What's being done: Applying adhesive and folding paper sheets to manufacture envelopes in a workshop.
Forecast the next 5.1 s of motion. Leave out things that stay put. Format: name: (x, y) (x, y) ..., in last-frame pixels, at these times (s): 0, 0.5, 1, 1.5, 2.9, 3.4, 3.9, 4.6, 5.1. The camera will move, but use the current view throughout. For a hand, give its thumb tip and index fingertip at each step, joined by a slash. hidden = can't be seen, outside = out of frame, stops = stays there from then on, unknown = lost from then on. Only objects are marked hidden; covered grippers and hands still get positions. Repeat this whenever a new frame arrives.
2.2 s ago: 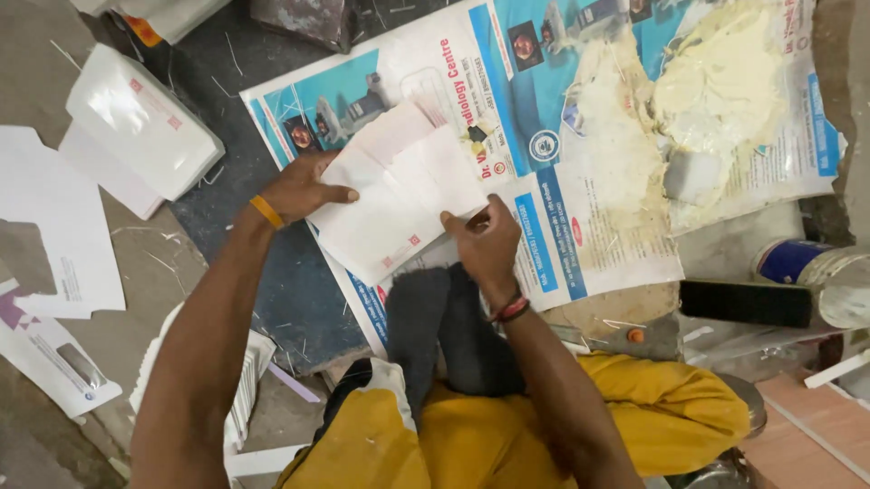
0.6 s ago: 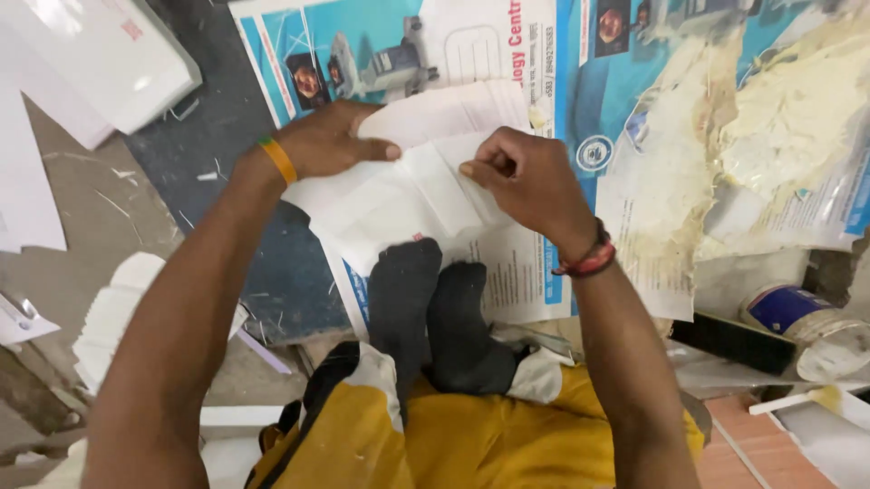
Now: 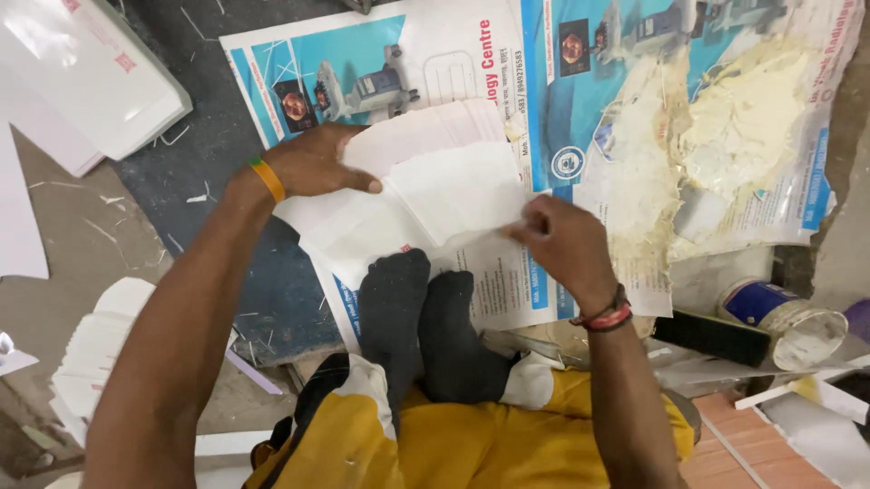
stack of white envelopes with colourful printed ends: (408, 190) (462, 261) (443, 258) (457, 250) (490, 250) (491, 323) (446, 323) (491, 259) (466, 202)
left hand: (384, 193)/(387, 146) (276, 249)/(303, 193) (366, 217)/(396, 196) (382, 203)/(413, 186) (417, 259)/(341, 158) (463, 318)/(462, 299) (444, 330)/(455, 299) (460, 281)/(460, 234) (460, 248)/(464, 231)
right hand: (501, 235)/(528, 219) (609, 230)/(543, 198) (559, 249)/(504, 187) (571, 233)/(497, 189) (544, 291)/(548, 277) (519, 293)/(512, 251) (471, 283)/(484, 245) (524, 271)/(547, 241) (512, 203)/(509, 182)

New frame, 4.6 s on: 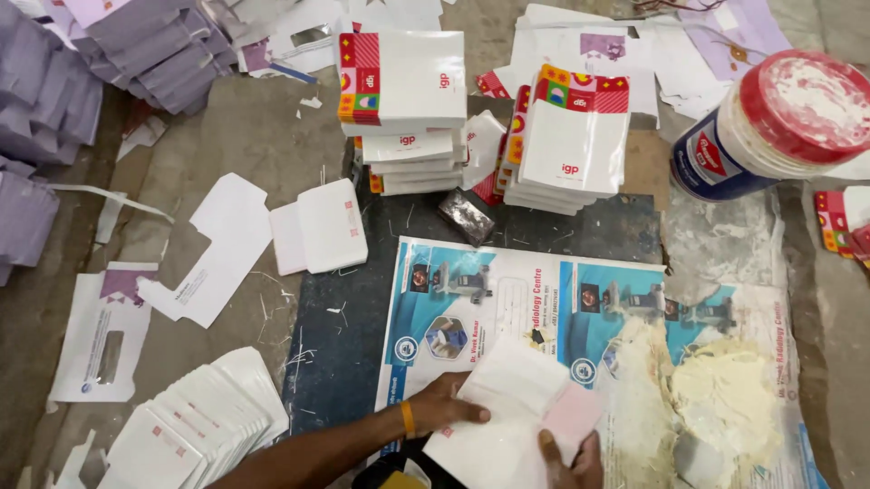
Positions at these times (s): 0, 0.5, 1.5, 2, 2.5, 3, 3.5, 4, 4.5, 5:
stack of white envelopes with colourful printed ends: (514, 414) (505, 366) (517, 345) (504, 351) (521, 354) (537, 350) (533, 361) (533, 376) stops
white glue applicator pad: (704, 459) (704, 459) (704, 459) (704, 459) (704, 459) (704, 459) (704, 459) (723, 439) (718, 482) (739, 478)
left hand: (489, 412)/(494, 384) (491, 399)/(496, 389) (508, 387)/(549, 333) (506, 401)/(549, 341) (509, 404)/(558, 346) (520, 391)/(559, 329) (525, 396)/(574, 335) (587, 389)/(599, 324) (592, 391)/(583, 323) (574, 381)/(569, 319)
right hand: (539, 437)/(562, 418) (536, 375)/(535, 359) (558, 372)/(570, 368) (553, 345)/(563, 352) (573, 358)/(584, 387) (608, 362)/(615, 368) (573, 349)/(580, 365) (704, 441)/(755, 444) outside/(741, 484) outside/(747, 463)

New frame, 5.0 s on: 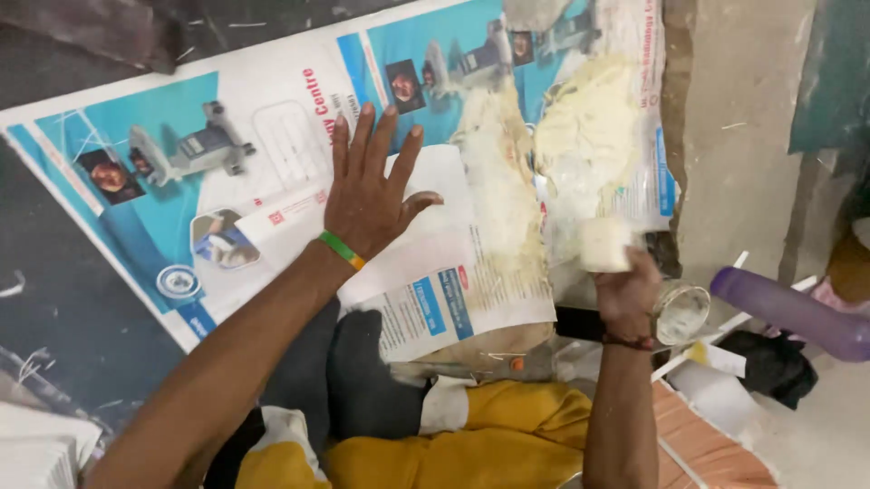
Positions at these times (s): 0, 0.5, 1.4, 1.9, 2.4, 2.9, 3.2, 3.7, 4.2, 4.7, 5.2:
stack of white envelopes with colourful printed ends: (381, 217) (381, 217) (381, 217) (381, 217) (381, 217) (381, 217) (381, 217) (381, 217) (381, 217) (381, 217) (402, 199)
white glue applicator pad: (606, 244) (481, 168) (394, 198) (404, 190) (445, 172) (384, 183) (468, 177) (540, 173) (514, 98) (525, 155) (589, 220)
left hand: (436, 207)/(410, 127) (396, 238)/(351, 149) (404, 249)/(334, 153) (400, 246)/(329, 144) (395, 248)/(322, 148) (398, 251)/(326, 153) (399, 247)/(324, 143) (400, 244)/(328, 142) (406, 245)/(337, 146) (409, 237)/(338, 134) (369, 186)/(358, 158)
right hand: (630, 248)/(610, 224) (485, 186)/(498, 152) (434, 227)/(403, 201) (437, 226)/(420, 192) (466, 213)/(464, 175) (415, 218)/(386, 187) (506, 204)/(470, 173) (542, 197)/(560, 157) (503, 120)/(539, 90) (504, 175)/(565, 142) (370, 289)/(380, 265)

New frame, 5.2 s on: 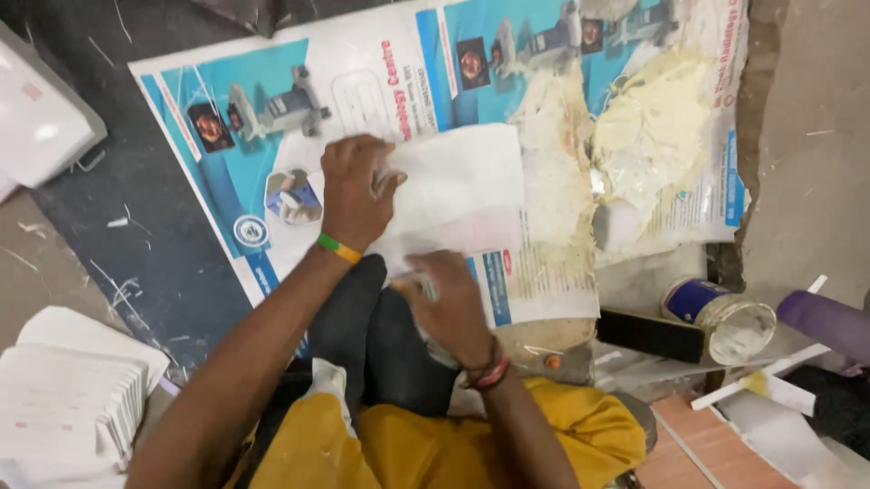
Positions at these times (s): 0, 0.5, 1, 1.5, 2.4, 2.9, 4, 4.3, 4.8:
stack of white envelopes with colourful printed ends: (435, 197) (480, 185) (480, 185) (480, 185) (463, 181) (468, 195) (497, 260) (441, 225) (408, 239)
small batch of white envelopes with pink flaps: hidden (389, 216) (367, 206) (289, 235) (171, 247) stops
left hand: (403, 184)/(394, 156) (386, 205)/(374, 182) (319, 232)/(316, 188) (236, 280)/(237, 274) (437, 226)/(449, 202) (437, 237)/(454, 212) (397, 275)/(404, 256) (405, 186)/(434, 161) (374, 259)/(415, 236)
right hand: (400, 284)/(410, 261) (361, 277)/(382, 261) (424, 257)/(468, 239) (328, 269)/(330, 254) (502, 251)/(516, 239) (473, 249)/(481, 235) (514, 261)/(527, 249) (432, 261)/(448, 257) (477, 254)/(467, 259)

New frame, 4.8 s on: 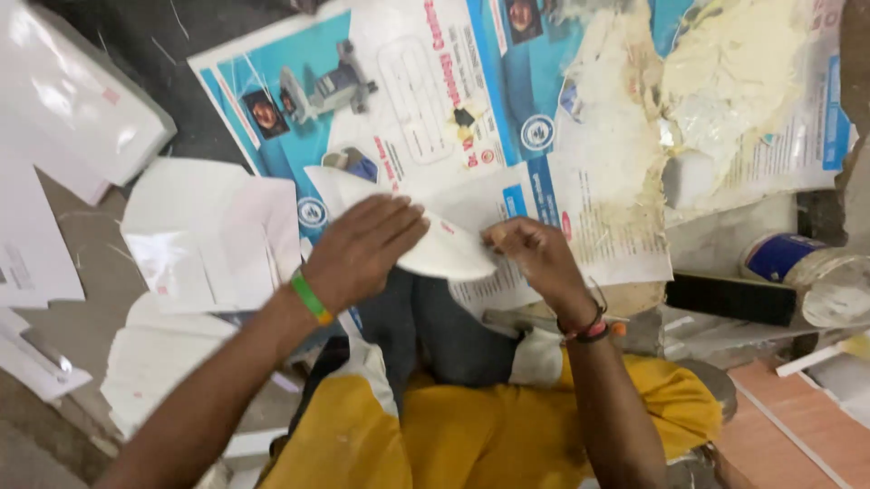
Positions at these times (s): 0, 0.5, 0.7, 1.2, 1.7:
stack of white envelopes with colourful printed ends: (415, 224) (418, 223) (419, 209) (414, 210) (411, 206)
left hand: (384, 245)/(422, 220) (383, 259)/(401, 222) (381, 239)/(398, 205) stops
right hand: (496, 233)/(487, 239) (508, 218)/(515, 177) (490, 215)/(497, 194) (497, 219)/(498, 188) (487, 207)/(505, 188)

